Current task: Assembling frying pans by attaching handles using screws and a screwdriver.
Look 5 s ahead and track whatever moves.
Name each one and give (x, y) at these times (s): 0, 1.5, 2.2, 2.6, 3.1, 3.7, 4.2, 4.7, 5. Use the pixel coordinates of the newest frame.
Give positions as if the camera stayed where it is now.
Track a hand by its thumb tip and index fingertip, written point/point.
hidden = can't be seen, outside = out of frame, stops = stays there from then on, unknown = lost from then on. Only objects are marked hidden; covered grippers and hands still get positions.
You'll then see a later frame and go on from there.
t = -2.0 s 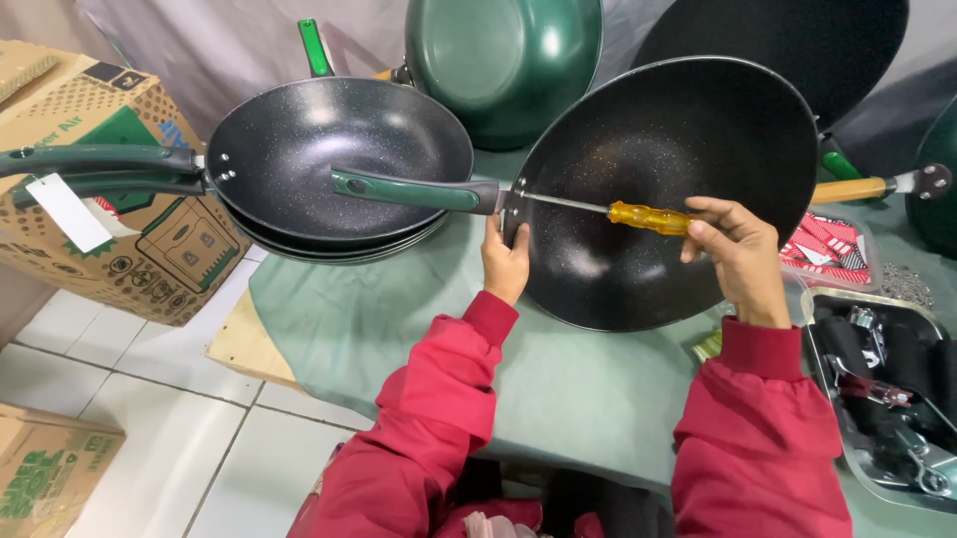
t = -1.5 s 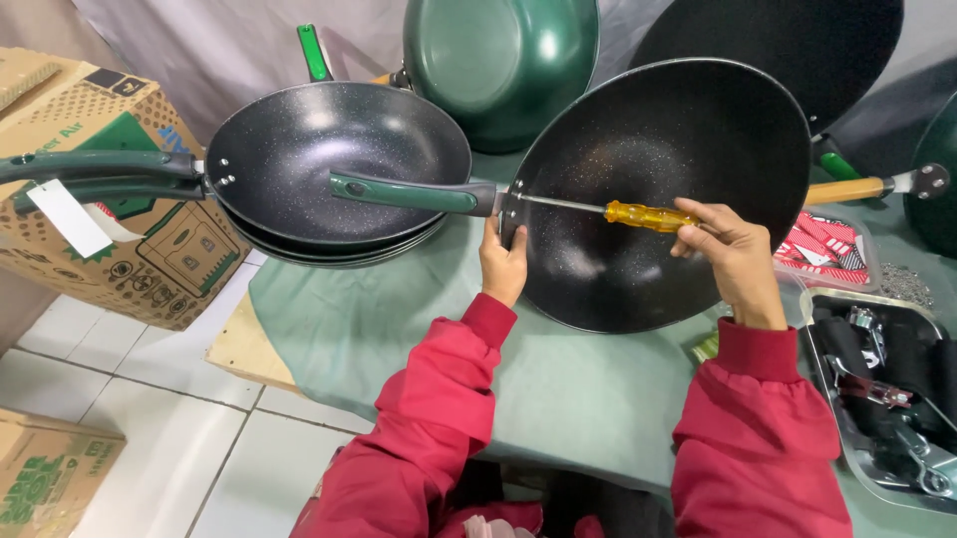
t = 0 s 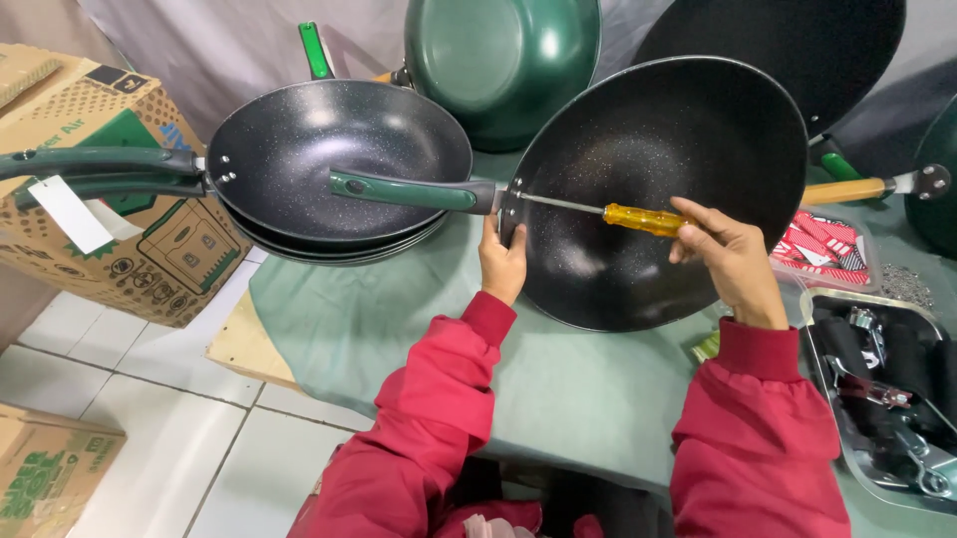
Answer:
right hand: (682, 231)/(680, 199) (688, 230)/(684, 201) (691, 227)/(688, 195) (695, 219)/(686, 199) (695, 219)/(682, 202) (694, 221)/(686, 197) (694, 227)/(689, 193) (701, 217)/(688, 199) (688, 222)/(685, 196)

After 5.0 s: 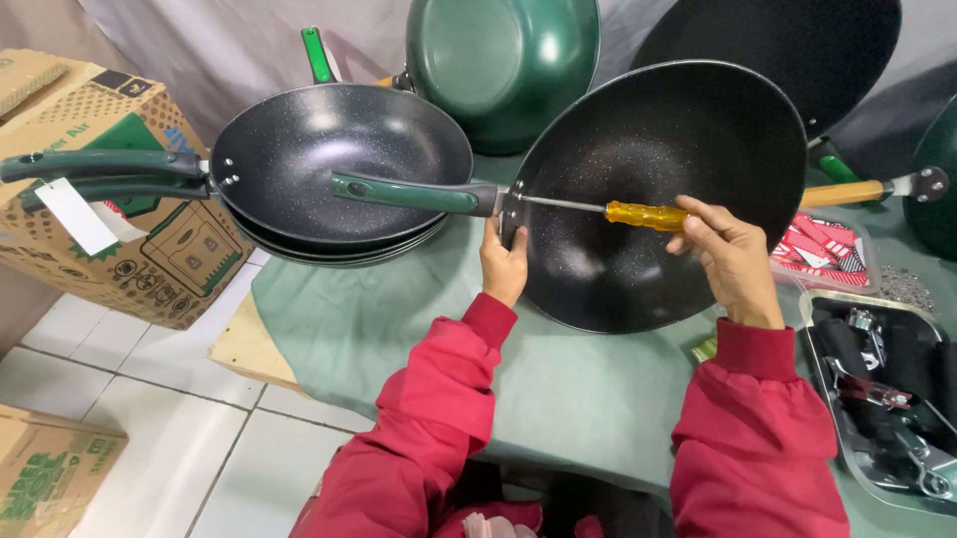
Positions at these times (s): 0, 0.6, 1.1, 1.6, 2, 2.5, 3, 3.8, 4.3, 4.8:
right hand: (686, 222)/(683, 197) (691, 220)/(683, 207) (691, 222)/(681, 203) (691, 225)/(686, 197) (693, 234)/(692, 194) (696, 222)/(684, 199) (690, 228)/(677, 205) (696, 227)/(680, 211) (689, 225)/(675, 211) (678, 253)/(667, 215)

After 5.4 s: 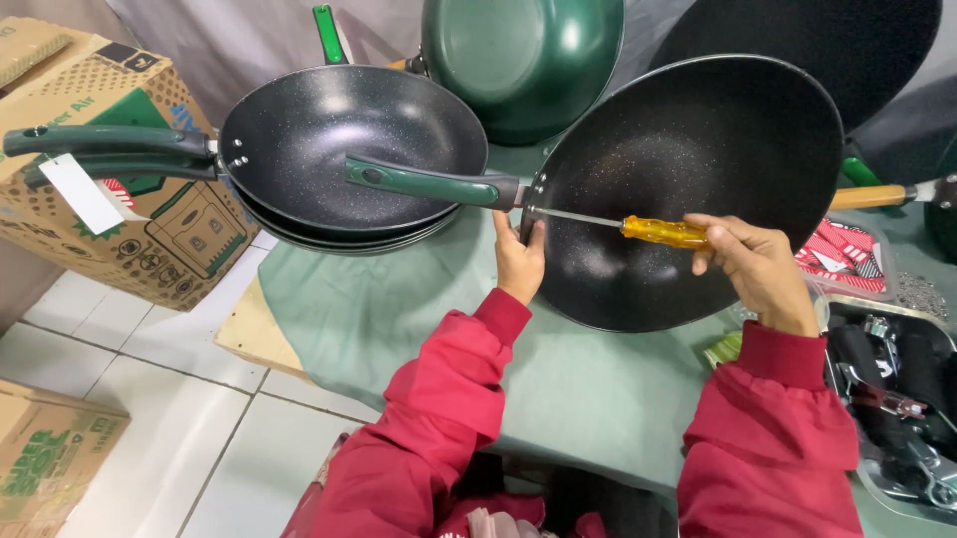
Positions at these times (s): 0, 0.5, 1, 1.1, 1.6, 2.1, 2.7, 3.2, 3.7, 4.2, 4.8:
right hand: (711, 233)/(687, 217) (712, 235)/(693, 220) (697, 247)/(689, 219) (703, 243)/(692, 224) (700, 244)/(688, 222) (702, 237)/(690, 210) (704, 235)/(695, 220) (698, 247)/(690, 220) (699, 246)/(689, 212) (696, 248)/(686, 216) (706, 229)/(693, 217)

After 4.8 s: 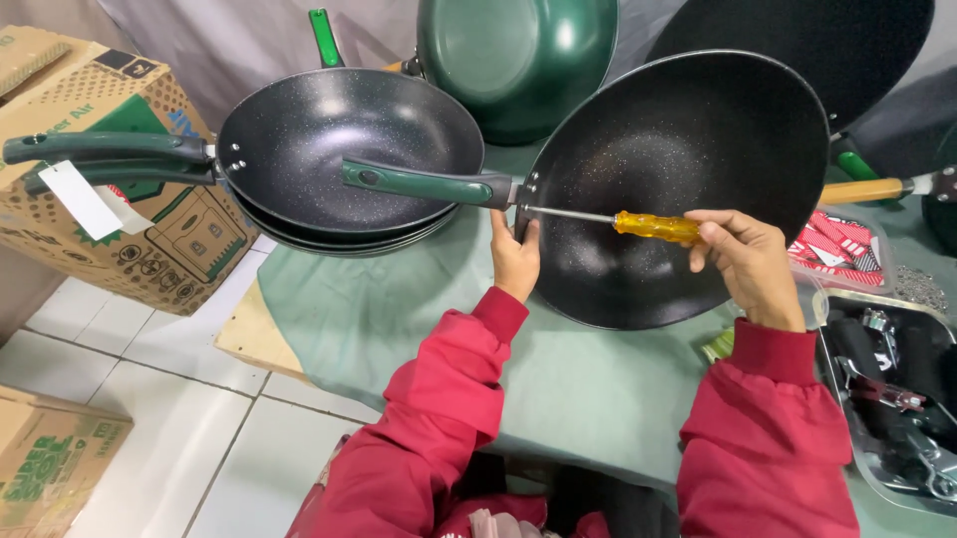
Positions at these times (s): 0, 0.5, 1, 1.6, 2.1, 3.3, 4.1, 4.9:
right hand: (702, 227)/(688, 215) (706, 232)/(712, 204) (698, 231)/(705, 205) (703, 237)/(707, 204) (695, 240)/(696, 211) (697, 239)/(703, 208) stops

